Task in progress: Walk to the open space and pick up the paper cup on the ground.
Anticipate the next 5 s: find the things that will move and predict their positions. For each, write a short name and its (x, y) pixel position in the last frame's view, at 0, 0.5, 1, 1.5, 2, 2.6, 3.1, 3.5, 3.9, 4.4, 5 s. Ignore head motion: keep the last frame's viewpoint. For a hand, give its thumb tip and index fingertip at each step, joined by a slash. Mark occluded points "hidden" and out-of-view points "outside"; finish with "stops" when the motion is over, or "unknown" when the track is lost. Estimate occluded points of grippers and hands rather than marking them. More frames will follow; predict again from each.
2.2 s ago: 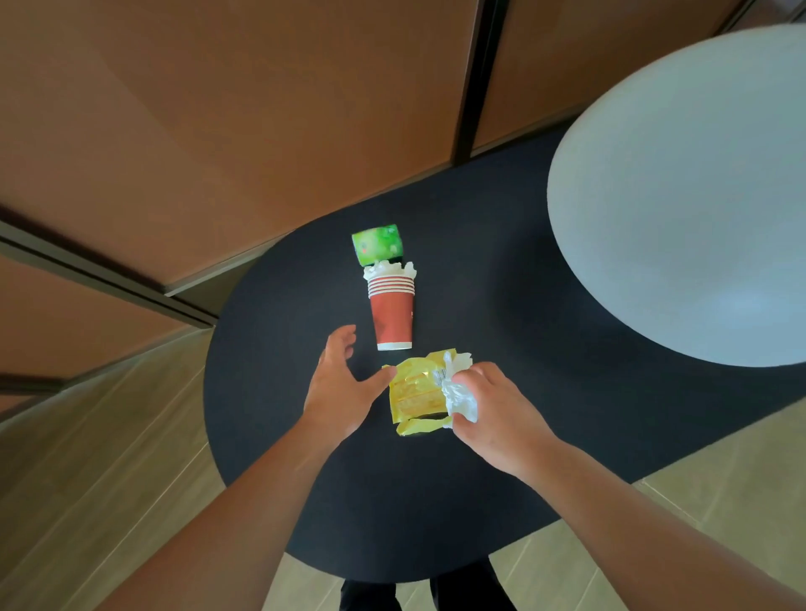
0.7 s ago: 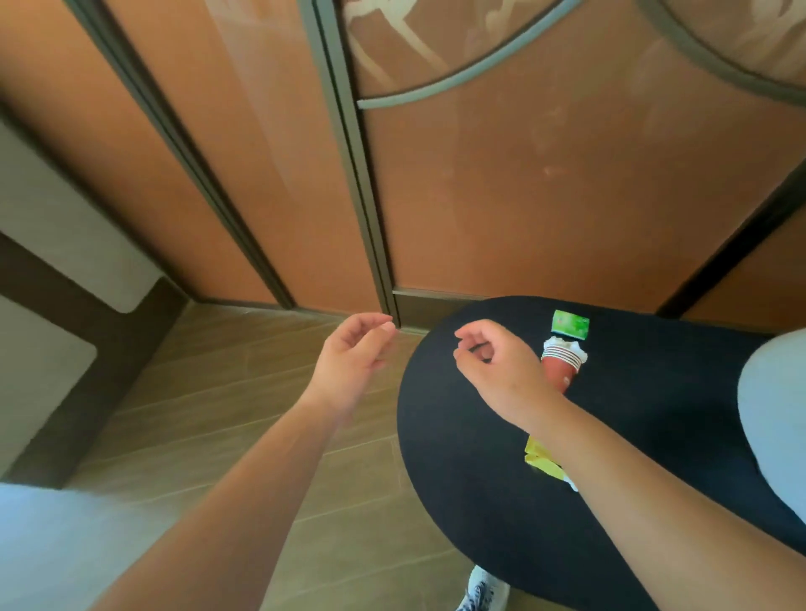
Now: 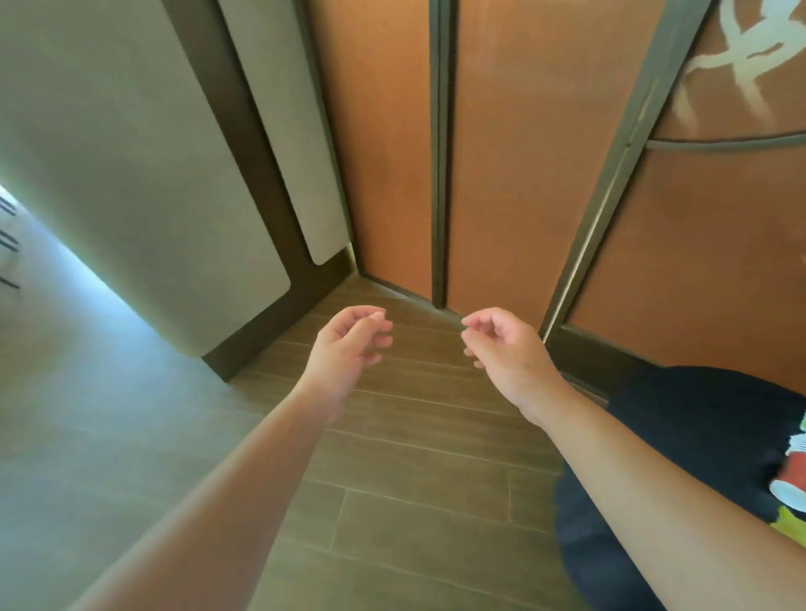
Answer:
left hand: (381, 314)/(390, 312) (141, 331)/(151, 333) outside/(3, 265) outside outside outside outside outside outside outside outside
right hand: (467, 331)/(459, 325) (236, 302)/(229, 304) (82, 235)/(74, 238) outside outside outside outside outside outside outside outside

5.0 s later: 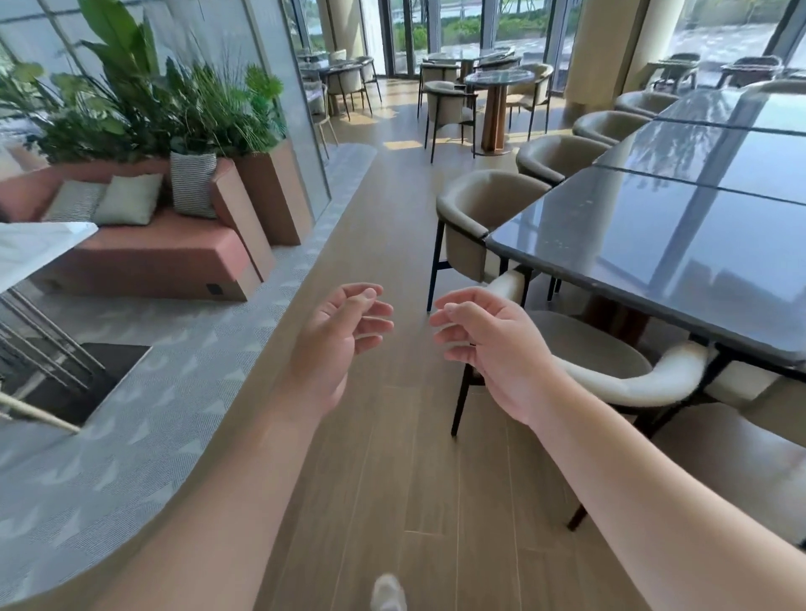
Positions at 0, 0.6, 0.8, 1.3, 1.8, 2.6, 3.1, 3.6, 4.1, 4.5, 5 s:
left hand: (369, 292)/(382, 293) (353, 178)/(359, 178) (345, 159)/(351, 161) (353, 130)/(358, 133) (356, 102)/(361, 102) (358, 82)/(362, 85) (365, 79)/(368, 82) (388, 65)/(390, 67) (384, 62)/(386, 65) (372, 61)/(374, 63) (371, 60)/(373, 60)
right hand: (448, 309)/(433, 307) (390, 181)/(384, 179) (380, 162)/(374, 159) (381, 135)/(377, 132) (384, 103)/(381, 99) (377, 86)/(375, 83) (380, 85)/(377, 83) (402, 67)/(399, 65) (397, 65)/(395, 64) (384, 61)/(382, 61) (382, 59)/(380, 58)

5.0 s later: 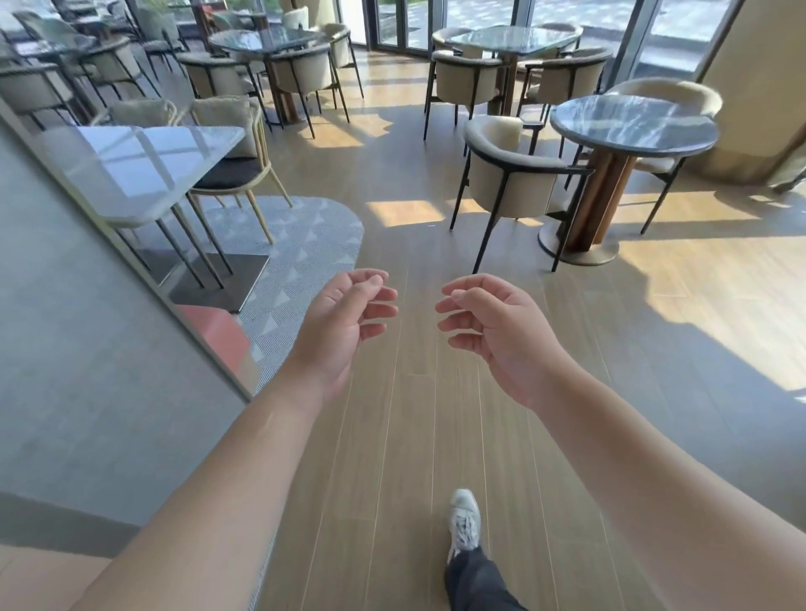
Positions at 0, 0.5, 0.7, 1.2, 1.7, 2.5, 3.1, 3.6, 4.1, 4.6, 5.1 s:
left hand: (376, 279)/(386, 280) (396, 146)/(400, 151) (393, 118)/(397, 124) (346, 94)/(350, 98) (297, 63)/(302, 63) (312, 32)/(316, 31) (305, 20)/(309, 20) (286, 7)/(289, 6) (296, 5)/(299, 6) outside outside
right hand: (456, 297)/(442, 294) (434, 162)/(424, 159) (431, 126)/(423, 123) (376, 98)/(371, 94) (325, 65)/(320, 62) (339, 32)/(335, 29) (328, 20)/(325, 19) (304, 4)/(301, 3) (312, 4)/(309, 4) outside outside

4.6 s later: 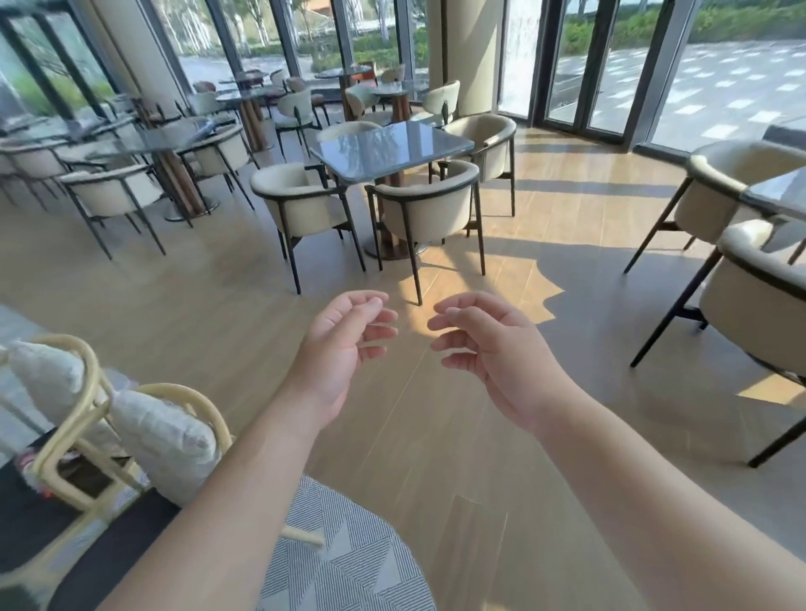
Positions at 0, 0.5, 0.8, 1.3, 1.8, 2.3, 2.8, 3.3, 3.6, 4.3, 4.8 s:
left hand: (375, 303)/(388, 300) (336, 234)/(347, 231) (302, 191)/(312, 189) (242, 180)/(249, 179) (204, 153)/(210, 155) (158, 151)/(162, 148) (98, 142)/(102, 139) (99, 140)/(102, 138) (101, 129)/(104, 127) (133, 111)/(135, 110) (163, 91)/(165, 90)
right hand: (448, 313)/(437, 310) (393, 232)/(386, 232) (340, 179)/(332, 178) (274, 170)/(269, 170) (231, 150)/(226, 149) (183, 139)/(178, 140) (115, 128)/(113, 129) (116, 131)/(112, 131) (119, 120)/(115, 119) (147, 104)/(145, 104) (170, 88)/(168, 88)

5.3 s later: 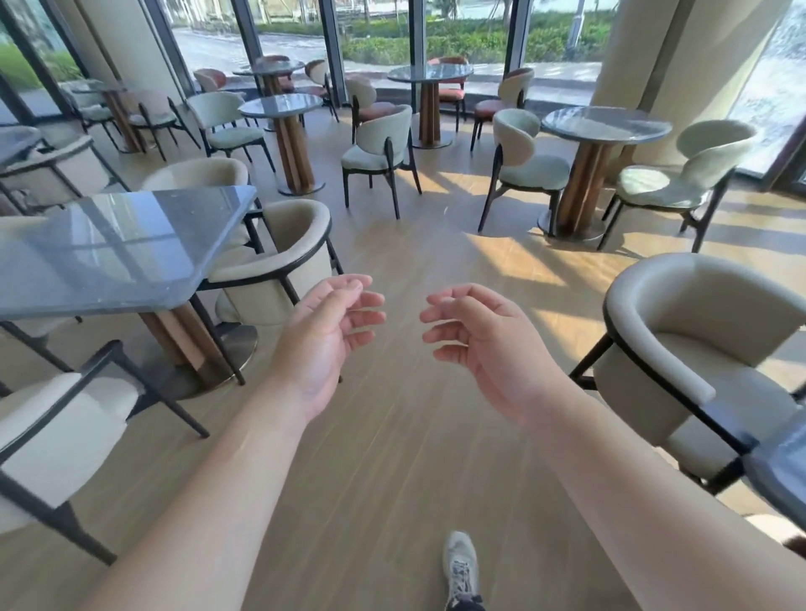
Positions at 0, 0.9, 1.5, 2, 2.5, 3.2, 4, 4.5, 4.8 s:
left hand: (355, 288)/(369, 285) (368, 119)/(375, 117) (349, 84)/(354, 84) (359, 81)/(363, 78) (356, 54)/(359, 53) (314, 62)/(317, 60) (293, 56)/(295, 54) (275, 48)/(278, 47) (262, 52)/(264, 50)
right hand: (441, 308)/(429, 304) (418, 125)/(411, 124) (380, 86)/(375, 86) (382, 78)/(378, 80) (378, 54)/(374, 55) (332, 55)/(330, 55) (307, 54)/(305, 54) (293, 45)/(290, 46) (278, 52)/(276, 53)

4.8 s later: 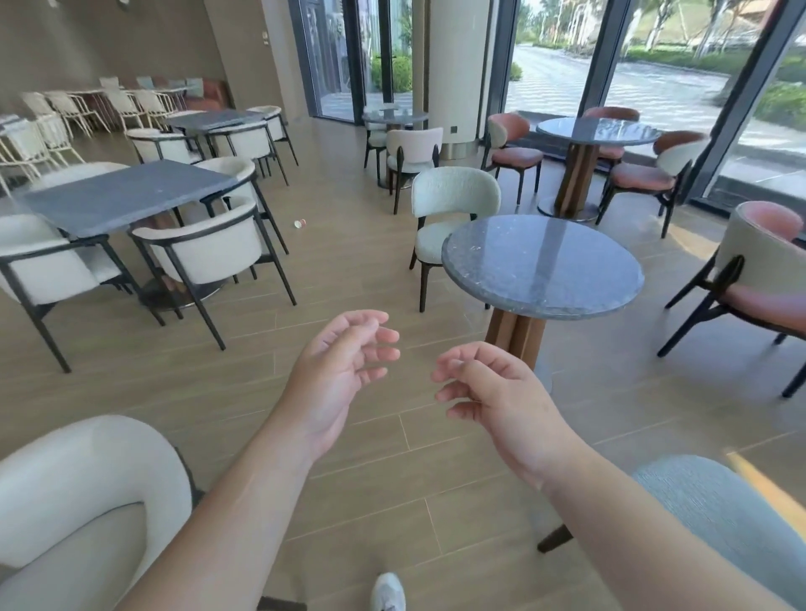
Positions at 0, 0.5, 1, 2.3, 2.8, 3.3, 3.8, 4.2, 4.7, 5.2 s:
left hand: (371, 326)/(385, 321) (339, 210)/(347, 207) (348, 180)/(354, 177) (336, 121)/(339, 119) (324, 112)/(327, 110) (326, 102)/(328, 101) (320, 102)/(321, 103) (303, 103)/(305, 103) (288, 98)/(290, 97) (283, 104)/(284, 103)
right hand: (452, 367)/(436, 366) (383, 213)/(375, 210) (384, 173)/(377, 173) (353, 111)/(349, 110) (346, 106)/(342, 104) (343, 98)/(339, 98) (336, 100)/(333, 100) (316, 95)/(314, 95) (299, 93)/(297, 93) (292, 100)/(290, 100)

